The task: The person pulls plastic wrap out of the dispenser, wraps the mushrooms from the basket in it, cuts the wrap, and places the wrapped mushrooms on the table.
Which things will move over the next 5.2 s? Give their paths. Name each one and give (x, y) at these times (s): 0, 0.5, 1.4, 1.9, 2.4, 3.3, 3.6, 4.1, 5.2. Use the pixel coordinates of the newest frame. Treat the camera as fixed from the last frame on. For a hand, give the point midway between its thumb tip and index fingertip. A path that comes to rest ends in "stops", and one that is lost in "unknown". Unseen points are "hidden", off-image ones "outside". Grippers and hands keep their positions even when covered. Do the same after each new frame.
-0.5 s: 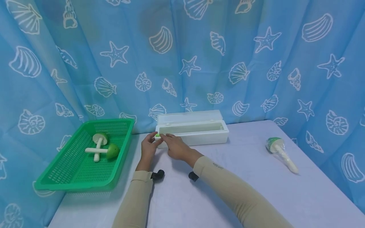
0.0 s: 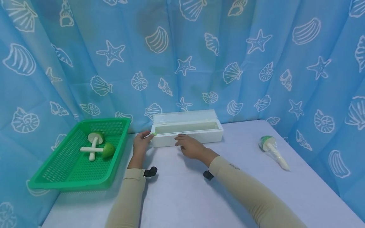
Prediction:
left hand: (155, 132) (162, 130) (165, 128) (168, 131) (167, 127) (167, 126) (165, 121) (166, 126) (165, 123)
right hand: (182, 143) (211, 130) (210, 123) (209, 123) (211, 123) (209, 122) (210, 118) (208, 122) (212, 120)

